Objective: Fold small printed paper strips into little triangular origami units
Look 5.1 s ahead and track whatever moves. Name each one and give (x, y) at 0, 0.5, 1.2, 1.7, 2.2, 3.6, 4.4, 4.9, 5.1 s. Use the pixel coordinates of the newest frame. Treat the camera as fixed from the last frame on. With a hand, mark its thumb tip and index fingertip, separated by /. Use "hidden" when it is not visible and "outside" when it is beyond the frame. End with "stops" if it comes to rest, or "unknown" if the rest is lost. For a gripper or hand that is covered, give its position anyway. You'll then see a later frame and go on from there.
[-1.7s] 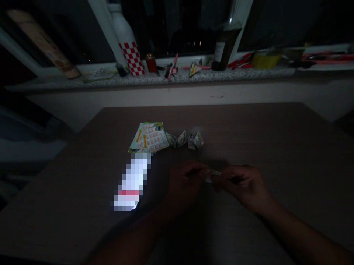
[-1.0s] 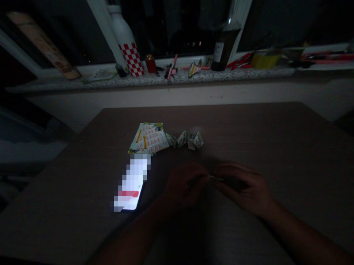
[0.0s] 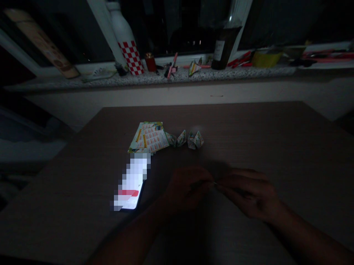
small folded printed paper: (215, 183) (211, 176) (212, 174) (213, 180) (218, 189) (215, 177) (216, 186) (214, 188) (214, 189)
left hand: (212, 184)/(214, 186) (205, 173)/(206, 175) (208, 179)/(210, 171) (212, 182)/(213, 183) (221, 190)/(217, 195) (212, 176)/(211, 182) (215, 182)/(210, 195) (211, 184)/(208, 195) (212, 186)/(207, 196)
right hand: (220, 188)/(218, 190) (217, 183)/(217, 180) (219, 180)/(215, 178) (218, 182)/(215, 181) (219, 184)/(227, 200) (220, 180)/(223, 190) (217, 186)/(223, 199) (215, 189)/(223, 200) (215, 189)/(223, 201)

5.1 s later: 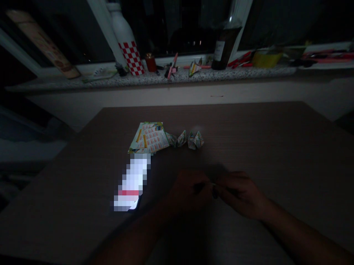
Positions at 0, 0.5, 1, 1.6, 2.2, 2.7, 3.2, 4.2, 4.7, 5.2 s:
small folded printed paper: (214, 189) (214, 185) (214, 188) (215, 190) (215, 192) (215, 195) (217, 192) (219, 180) (218, 179) (214, 176)
right hand: (215, 190)/(224, 202) (216, 187)/(224, 199) (216, 189)/(226, 201) (217, 193)/(229, 202) (218, 190)/(226, 201) (218, 190)/(226, 203) (220, 185)/(228, 199) (225, 176)/(224, 190) (224, 174)/(226, 190) (218, 176)/(216, 177)

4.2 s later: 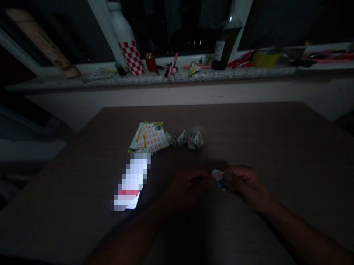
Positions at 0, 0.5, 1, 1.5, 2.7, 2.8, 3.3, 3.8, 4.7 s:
small folded printed paper: (218, 179) (218, 178) (214, 176) (211, 174) (214, 182) (214, 184) (217, 177) (222, 169) (220, 176)
left hand: (214, 180)/(209, 191) (213, 179)/(208, 190) (214, 186)/(211, 192) (213, 180)/(211, 184) (211, 179)/(211, 181) (210, 178)/(210, 181) (205, 173)/(205, 175) (206, 178)/(206, 180) (222, 186)/(218, 187)
right hand: (225, 175)/(224, 189) (224, 173)/(226, 189) (218, 176)/(216, 176) (216, 179)/(216, 178) (215, 180)/(214, 184) (215, 179)/(214, 183) (222, 170)/(220, 172) (234, 157)/(231, 160) (222, 166)/(221, 164)

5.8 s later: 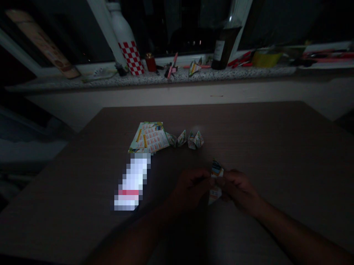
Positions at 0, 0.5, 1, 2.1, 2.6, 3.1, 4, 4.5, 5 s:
small folded printed paper: (216, 182) (217, 185) (204, 185) (209, 179) (211, 178) (215, 180) stops
right hand: (217, 180)/(220, 195) (221, 174)/(227, 197) (220, 182)/(214, 178) (223, 185)/(218, 185) (224, 183)/(221, 183) (222, 185)/(218, 184) (221, 186)/(217, 185) (221, 186)/(218, 186) (224, 184)/(220, 182)

